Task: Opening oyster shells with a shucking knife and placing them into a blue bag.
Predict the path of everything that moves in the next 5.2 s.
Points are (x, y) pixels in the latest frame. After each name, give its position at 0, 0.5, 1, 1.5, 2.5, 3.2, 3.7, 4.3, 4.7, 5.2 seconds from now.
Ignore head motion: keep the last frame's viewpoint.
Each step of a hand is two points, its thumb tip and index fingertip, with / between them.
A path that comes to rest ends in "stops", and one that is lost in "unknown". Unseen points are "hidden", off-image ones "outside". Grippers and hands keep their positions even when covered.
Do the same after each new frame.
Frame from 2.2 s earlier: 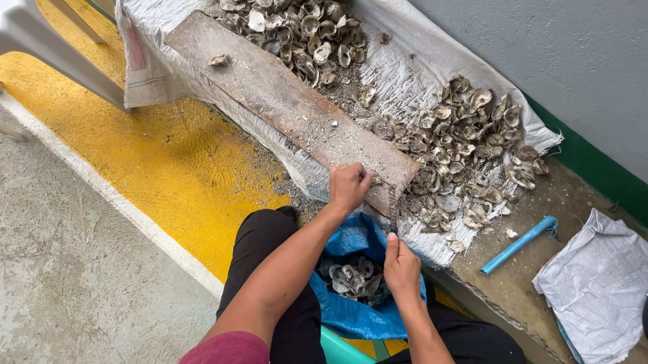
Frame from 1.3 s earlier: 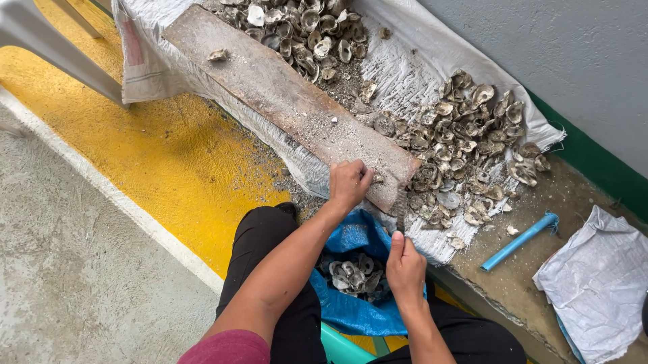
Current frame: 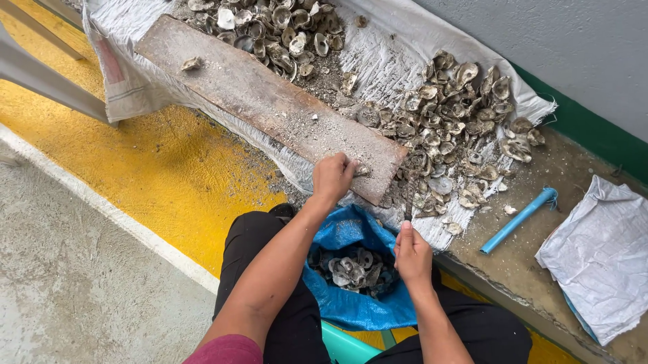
metal shucking tool with dark handle: (409, 205) (427, 202) (487, 215) (502, 208) (471, 192) (448, 200) (375, 198) (395, 195) (384, 197) (389, 199)
small gray oyster shell: (361, 170) (372, 178) (373, 268) hidden hidden hidden hidden hidden hidden hidden
round cupped oyster shell: hidden hidden hidden hidden (398, 95) (352, 167) (343, 173) (345, 164) (336, 168) (348, 164)
left hand: (357, 159)/(349, 164) (366, 176)/(359, 178) (368, 271)/(370, 268) (387, 138)/(385, 143) (397, 103)/(394, 96) (335, 169)/(351, 164) (328, 177)/(339, 164) (336, 158)/(333, 170) (326, 156)/(318, 161) (340, 169)/(342, 160)
right hand: (407, 223)/(398, 247) (425, 218)/(412, 240) (476, 225)/(459, 246) (489, 216)/(472, 237) (457, 205)/(447, 229) (437, 211)/(429, 234) (377, 215)/(382, 237) (393, 208)/(392, 231) (384, 213)/(388, 236) (387, 213)/(390, 237)

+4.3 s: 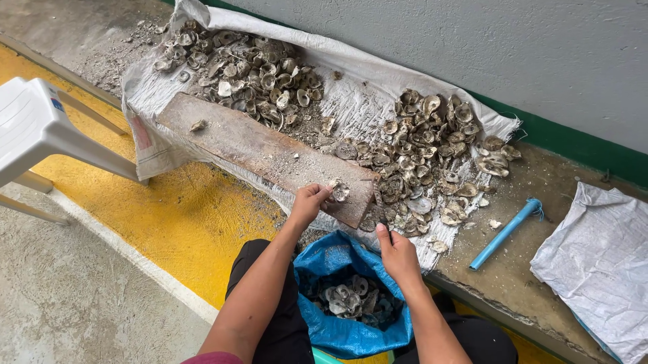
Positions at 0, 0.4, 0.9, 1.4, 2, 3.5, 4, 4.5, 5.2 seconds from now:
round cupped oyster shell: (338, 191) (329, 195) (336, 189) (342, 189) (341, 206) (340, 188) (345, 186) (341, 189) (342, 192)
left hand: (329, 186)/(328, 198) (318, 185)/(313, 190) (329, 195)/(331, 186) (335, 199)/(335, 190) (338, 208)/(335, 197) (338, 198)/(335, 192) (344, 194)/(341, 189) (340, 195)/(335, 191) (330, 196)/(333, 191)
right hand: (379, 226)/(384, 250) (370, 230)/(380, 254) (373, 231)/(382, 256) (375, 230)/(383, 254) (371, 233)/(382, 258) (379, 229)/(378, 256) (369, 232)/(363, 257) (374, 232)/(370, 259) (377, 230)/(377, 259)

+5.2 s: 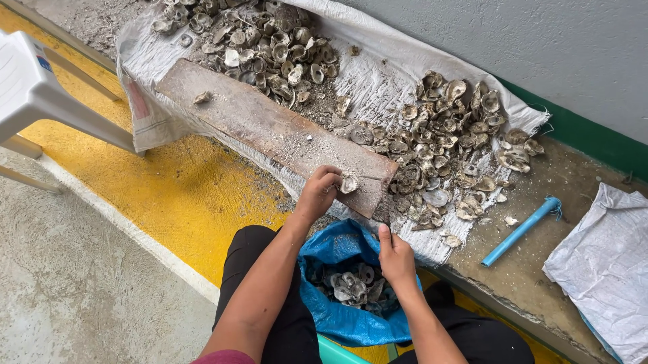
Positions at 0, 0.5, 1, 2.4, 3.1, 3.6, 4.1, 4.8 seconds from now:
round cupped oyster shell: (347, 183) (346, 189) (348, 180) (349, 176) (348, 171) (350, 170) (355, 168) (356, 169)
left hand: (335, 187)/(338, 183) (349, 195)/(350, 173) (344, 185)/(346, 170) (345, 182)/(343, 164) (352, 186)/(346, 168) (354, 185)/(348, 166) stops

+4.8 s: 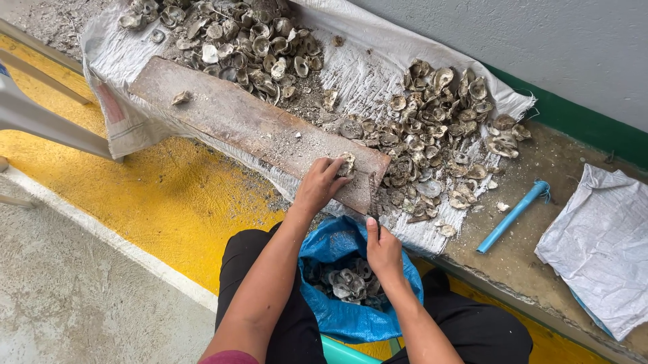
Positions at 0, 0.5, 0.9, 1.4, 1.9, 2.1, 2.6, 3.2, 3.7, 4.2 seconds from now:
metal shucking tool with dark handle: (375, 205) (375, 203) (382, 202) (399, 199) (398, 201) (412, 193) (466, 197) (477, 196) (466, 191) (465, 192)
round cupped oyster shell: (345, 164) (346, 163) (346, 165) (343, 156) (348, 159) (361, 190) (365, 274) hidden hidden hidden
left hand: (347, 181)/(343, 159) (348, 181)/(339, 153) (347, 181)/(339, 153) (344, 173)/(333, 144) (351, 175)/(342, 152) (356, 200)/(355, 187) (362, 288)/(366, 267) (371, 158)/(366, 158) (395, 123)/(387, 135) (387, 130)/(388, 132)
right hand: (369, 220)/(372, 242) (374, 219)/(373, 239) (377, 217)/(374, 240) (394, 214)/(386, 241) (395, 214)/(388, 241) (409, 209)/(402, 236) (460, 212)/(443, 239) (468, 211)/(450, 236) (459, 207)/(445, 233) (458, 207)/(445, 236)

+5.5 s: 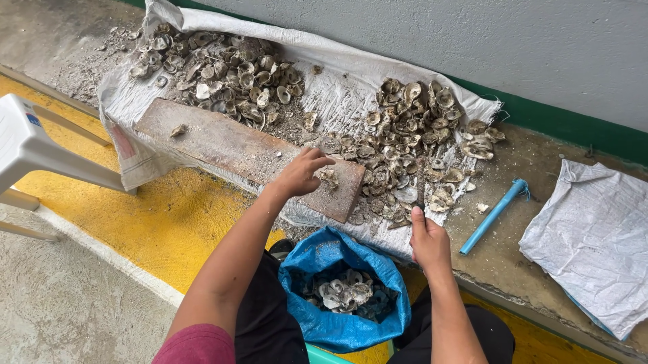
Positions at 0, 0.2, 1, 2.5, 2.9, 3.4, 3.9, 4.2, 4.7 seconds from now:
metal shucking tool with dark handle: (421, 194) (417, 194) (358, 217) (367, 206) (361, 207) (352, 213) (364, 207) (356, 208) (356, 213)
left hand: (315, 179)/(334, 162) (321, 179)/(337, 167) (326, 199)/(313, 188) (304, 173)/(308, 191) (323, 190)/(312, 188) (327, 194)/(318, 188) stops
right hand: (416, 209)/(412, 238) (412, 209)/(408, 238) (357, 228)/(369, 251) (365, 218)/(370, 243) (359, 221)/(366, 242) (351, 225)/(360, 244) (358, 224)/(364, 244) (353, 228)/(366, 247) (352, 227)/(363, 250)

